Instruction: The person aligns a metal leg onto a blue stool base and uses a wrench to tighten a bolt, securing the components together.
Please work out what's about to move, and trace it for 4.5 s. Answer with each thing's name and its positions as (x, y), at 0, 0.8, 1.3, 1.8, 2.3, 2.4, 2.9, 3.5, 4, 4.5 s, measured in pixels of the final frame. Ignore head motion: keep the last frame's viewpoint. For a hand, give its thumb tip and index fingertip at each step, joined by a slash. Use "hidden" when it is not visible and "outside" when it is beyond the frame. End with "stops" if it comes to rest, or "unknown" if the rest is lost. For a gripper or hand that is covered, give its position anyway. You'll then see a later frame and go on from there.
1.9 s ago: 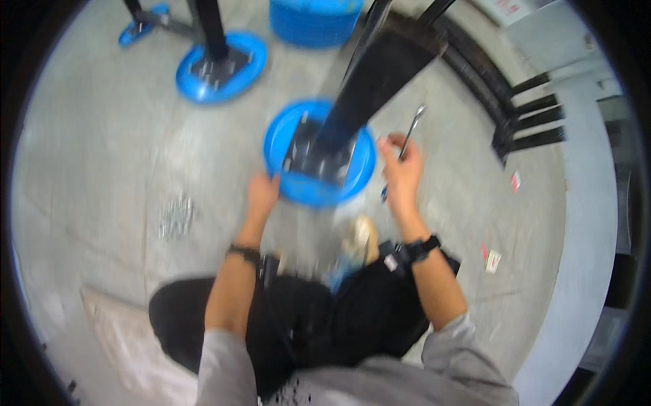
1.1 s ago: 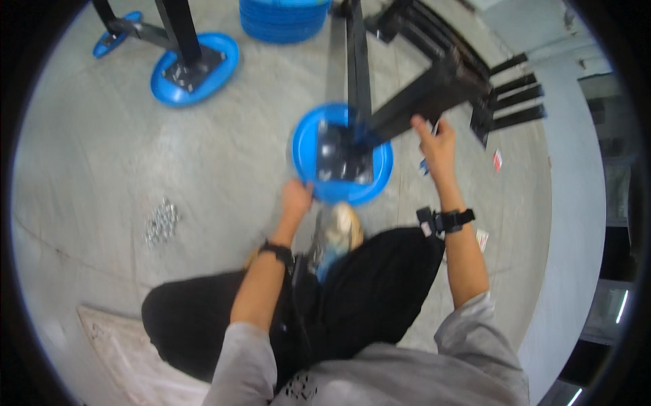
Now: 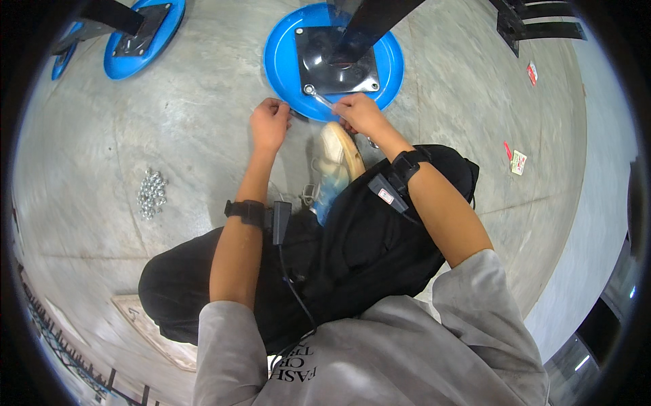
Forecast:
silver combination wrench: (334, 108) (342, 109) (369, 96) (344, 107) (338, 114) (337, 114) (373, 97) (352, 117) (355, 122) (346, 111)
round blue stool base: (334, 63) (334, 63) (334, 63) (334, 63) (334, 63) (334, 63) (332, 64) (369, 66) (368, 67) (360, 56)
black metal leg frame: (363, 30) (363, 30) (363, 30) (363, 30) (363, 30) (363, 30) (363, 25) (405, 36) (402, 40) (391, 30)
left hand: (287, 105)/(287, 109) (324, 116)/(324, 134) (347, 146)/(343, 173) (280, 112)/(283, 114) (297, 113)/(295, 101) (298, 113)/(296, 101) (280, 84)/(273, 88) (327, 94)/(323, 103) (325, 92)/(322, 103) (312, 78)/(310, 86)
right hand: (336, 109)/(334, 114) (349, 112)/(353, 106) (359, 116)/(355, 129) (362, 117)/(364, 127) (356, 129)/(355, 140) (353, 130)/(354, 138) (373, 111)/(372, 126) (359, 141)/(354, 146) (359, 147)/(358, 151) (355, 127)/(349, 147)

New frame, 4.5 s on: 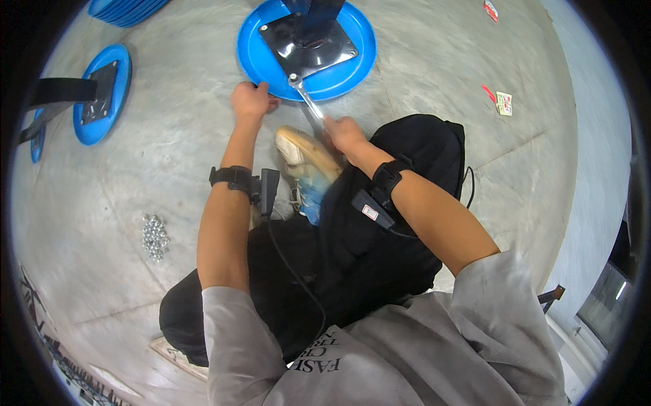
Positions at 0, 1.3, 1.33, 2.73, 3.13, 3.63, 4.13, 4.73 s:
silver combination wrench: (310, 105) (314, 105) (316, 103) (330, 108) (331, 105) (324, 109) stops
black metal leg frame: (317, 12) outside outside outside stops
left hand: (267, 84)/(268, 92) (259, 54)/(237, 45) (257, 54)/(237, 42) (250, 53)/(239, 34) (250, 51)/(244, 33) (245, 52)/(237, 37) stops
right hand: (323, 117)/(324, 138) (336, 123)/(340, 95) (336, 124)/(339, 95) (349, 141)/(352, 89) (343, 135)/(322, 94) (355, 118)/(340, 135) (357, 117)/(339, 135) (349, 119)/(340, 130)

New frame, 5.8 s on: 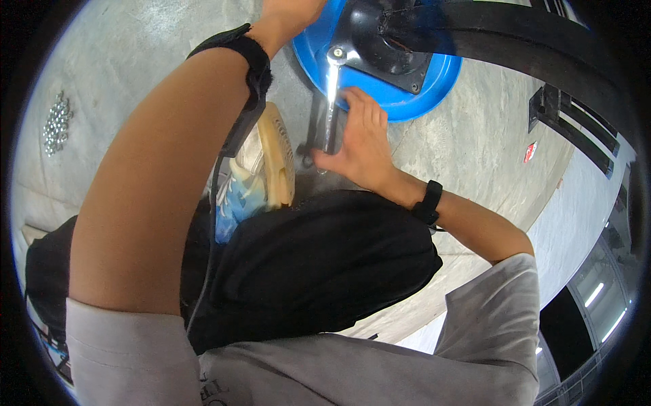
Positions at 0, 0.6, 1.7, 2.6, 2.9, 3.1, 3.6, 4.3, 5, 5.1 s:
silver combination wrench: (330, 112) (317, 133) (379, 104) (361, 103) (358, 103) (360, 102) (356, 107) (353, 102) (352, 97) (350, 97)
right hand: (318, 153)/(343, 98) (344, 158)/(347, 123) (398, 127)/(395, 128) (371, 120)/(366, 139) (364, 124)/(362, 140) (367, 151)/(376, 137) (367, 154)/(374, 116) (365, 141)/(404, 82) (368, 131)/(393, 83) (369, 131)/(391, 86)

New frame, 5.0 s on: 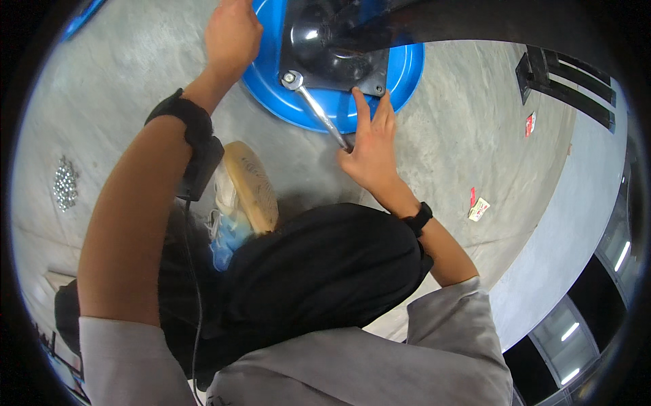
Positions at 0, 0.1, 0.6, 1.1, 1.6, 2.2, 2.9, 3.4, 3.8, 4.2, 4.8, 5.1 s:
silver combination wrench: (322, 115) (321, 115) (317, 114) (315, 110) (321, 105) (334, 95) (331, 85) (367, 88) (315, 126) (306, 130) (306, 125) (323, 118)
right hand: (348, 144)/(359, 91) (349, 144)/(359, 94) (336, 137)/(347, 119) (337, 132)/(350, 133) (339, 127)/(355, 129) (382, 88)/(389, 81) (360, 95)/(373, 83) (379, 116)/(388, 112) (326, 151)/(319, 159) (320, 156)/(310, 166) (312, 150)/(306, 167) (338, 141)/(339, 163)

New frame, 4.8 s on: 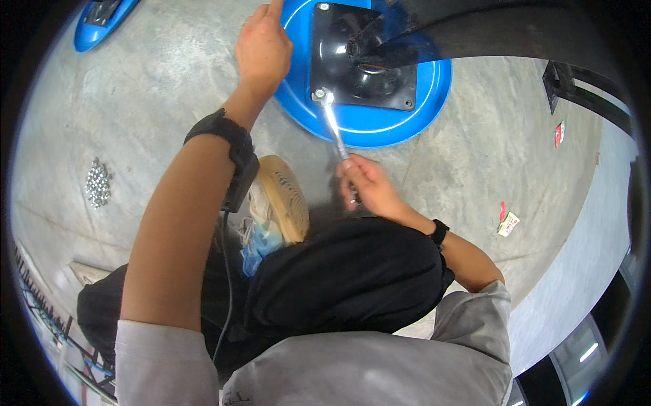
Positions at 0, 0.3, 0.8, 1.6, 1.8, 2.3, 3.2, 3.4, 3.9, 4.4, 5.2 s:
silver combination wrench: (338, 140) (353, 133) (371, 128) (368, 128) (379, 116) (358, 129) (340, 144) (333, 146) (322, 146) (310, 144) (368, 143)
right hand: (344, 164)/(338, 180) (368, 156)/(370, 177) (399, 162)/(407, 144) (387, 160)/(396, 136) (416, 141)/(420, 126) (391, 164)/(387, 172) (340, 185)/(337, 193) (331, 187)/(327, 197) (314, 184)/(307, 204) (299, 176)/(295, 203) (369, 175)/(368, 190)

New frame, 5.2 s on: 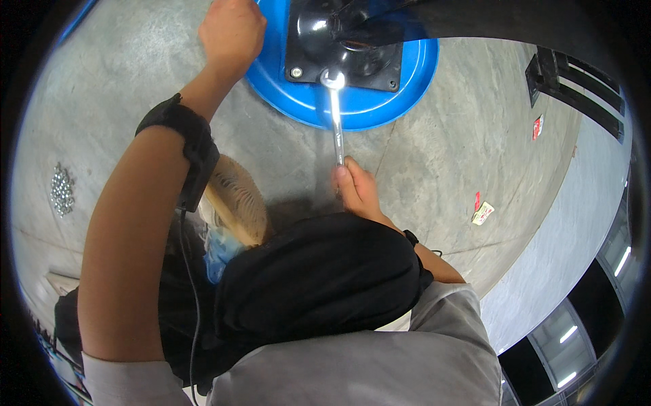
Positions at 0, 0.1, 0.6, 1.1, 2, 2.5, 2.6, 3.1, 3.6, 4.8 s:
silver combination wrench: (338, 132) (333, 131) (309, 131) (311, 128) (356, 82) (324, 130) (315, 133) (313, 125) (361, 81) (360, 98)
right hand: (338, 167)/(337, 183) (336, 164)/(335, 181) (317, 166)/(320, 178) (319, 163)/(318, 186) (390, 93)/(410, 117) (341, 160)/(335, 174) (326, 163)/(319, 175) (320, 157)/(316, 178) (387, 107)/(416, 127) (382, 122)/(389, 143)

